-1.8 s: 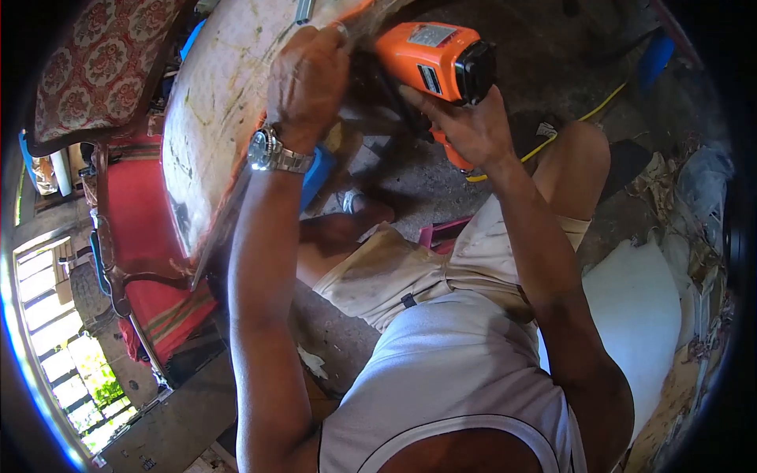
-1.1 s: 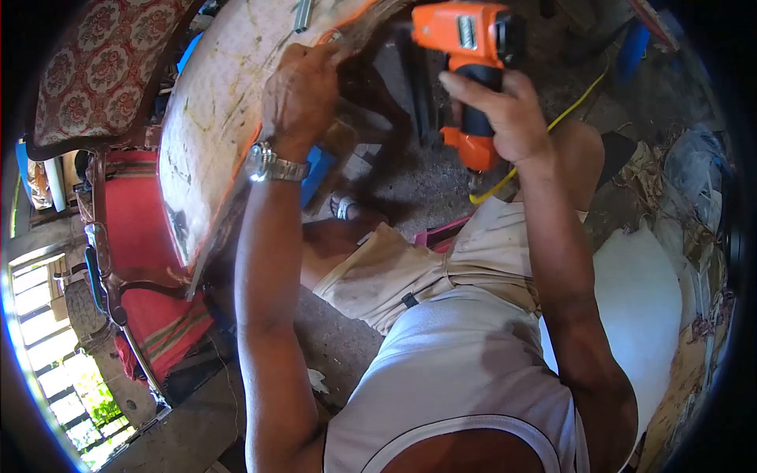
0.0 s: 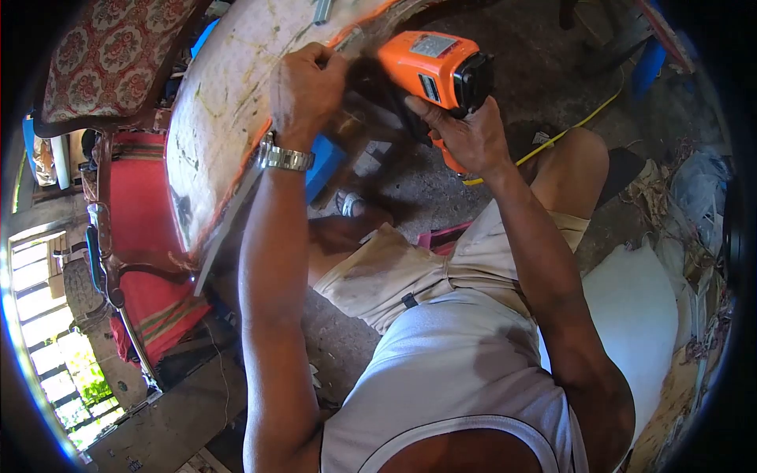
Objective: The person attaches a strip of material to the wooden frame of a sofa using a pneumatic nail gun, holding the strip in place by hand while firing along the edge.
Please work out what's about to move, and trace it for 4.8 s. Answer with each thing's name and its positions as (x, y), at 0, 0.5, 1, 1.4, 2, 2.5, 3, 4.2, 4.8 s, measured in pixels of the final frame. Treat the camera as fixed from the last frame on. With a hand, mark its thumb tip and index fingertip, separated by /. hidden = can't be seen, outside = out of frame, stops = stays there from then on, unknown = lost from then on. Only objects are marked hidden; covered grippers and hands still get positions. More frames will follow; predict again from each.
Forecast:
orange pneumatic nail gun: (432, 71) (431, 71) (424, 78) (409, 79) (435, 84) (414, 91) (398, 93) (401, 112) (407, 114)
long thin tack strip: (234, 210) (233, 217) (258, 212) (254, 208) (237, 213) (257, 221) (258, 214) (265, 246) (269, 269)
left hand: (342, 54)/(333, 60) (342, 59)/(330, 62) (338, 65)/(332, 67) (338, 66)/(334, 66) (327, 69)/(325, 70) (328, 72)/(322, 77) (331, 72)/(325, 78) (323, 85)/(313, 89) (325, 81)/(319, 90)
right hand: (408, 108)/(418, 84) (407, 100)/(415, 77) (404, 114)/(414, 88) (396, 115)/(401, 91) (417, 124)/(424, 94) (400, 131)/(404, 109) (386, 135)/(387, 110) (408, 145)/(399, 123) (410, 147)/(407, 121)

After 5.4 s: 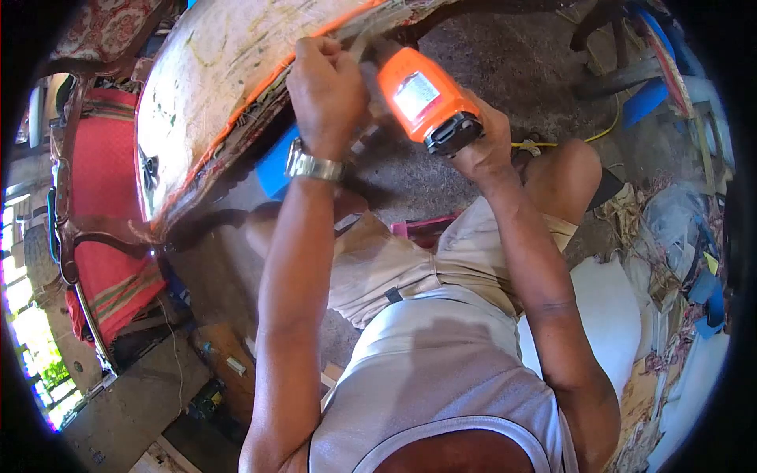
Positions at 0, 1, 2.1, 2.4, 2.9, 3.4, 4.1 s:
orange pneumatic nail gun: (423, 98) (410, 95) (470, 106) (505, 92) (486, 67) (478, 58) (497, 115)
long thin tack strip: (360, 45) (246, 333) (387, 15) (424, 4) (416, 4) (420, 2) (338, 92)
left hand: (348, 52)/(329, 47) (346, 56)/(326, 52) (371, 19)/(368, 12) (401, 16)/(407, 8) (383, 19)/(406, 10) (389, 20)/(406, 10) (327, 52)/(317, 48)
right hand: (428, 125)/(436, 91) (416, 124)/(423, 100) (452, 140)/(457, 125) (471, 118)/(488, 99) (458, 96)/(472, 73) (452, 88)/(464, 64) (468, 134)/(476, 118)

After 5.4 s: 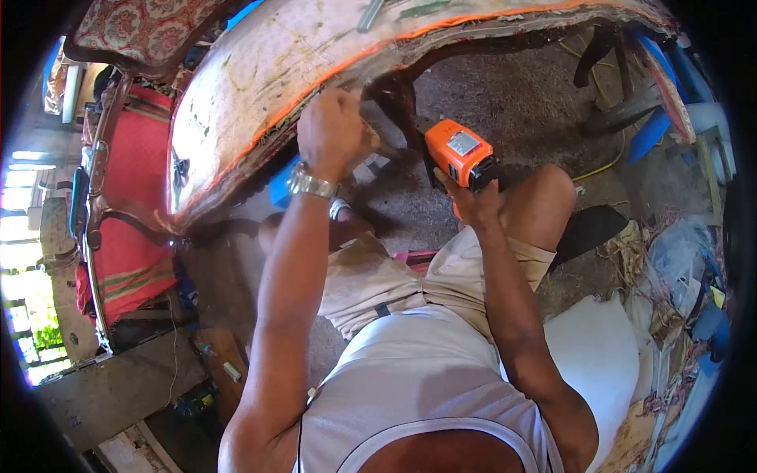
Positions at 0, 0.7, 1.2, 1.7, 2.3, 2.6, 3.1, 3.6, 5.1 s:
orange pneumatic nail gun: (458, 154) (402, 129) (402, 139) (393, 110) (387, 105) (379, 102) (399, 112) (428, 164) (400, 138)
long thin tack strip: (362, 78) (357, 87) (360, 92) (358, 92) (353, 94) (351, 95) (357, 95) (359, 82) (194, 205)
left hand: (354, 95)/(345, 100) (355, 99)/(352, 106) (351, 104)/(348, 106) (349, 107)/(347, 107) (347, 107)/(346, 110) (346, 106)/(345, 108) (349, 103)/(347, 105) (356, 94)/(346, 100) (344, 81)/(338, 75)
right hand: (437, 174)/(447, 160) (402, 155)/(411, 130) (422, 145)/(415, 117) (414, 106)/(386, 91) (406, 91)/(381, 83) (400, 88)/(368, 80) (428, 103)/(401, 87) (437, 175)/(439, 146) (393, 160)/(406, 132)

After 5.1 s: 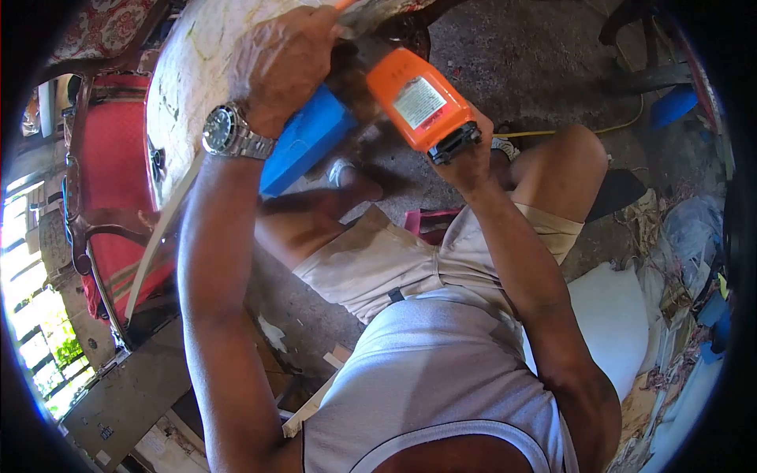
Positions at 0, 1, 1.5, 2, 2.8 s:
orange pneumatic nail gun: (419, 102) (461, 76) (437, 95) (414, 81) (505, 109)
long thin tack strip: (169, 213) (135, 190) (183, 294) (181, 257) (184, 187)
left hand: (336, 29)/(327, 22) (318, 28)/(303, 26) (319, 41)/(296, 53) (316, 42)/(298, 52) (321, 227)/(318, 224)
right hand: (411, 130)/(428, 94) (432, 104)/(441, 81) (420, 127)/(431, 102) (398, 118)/(410, 92) (487, 109)/(494, 100)

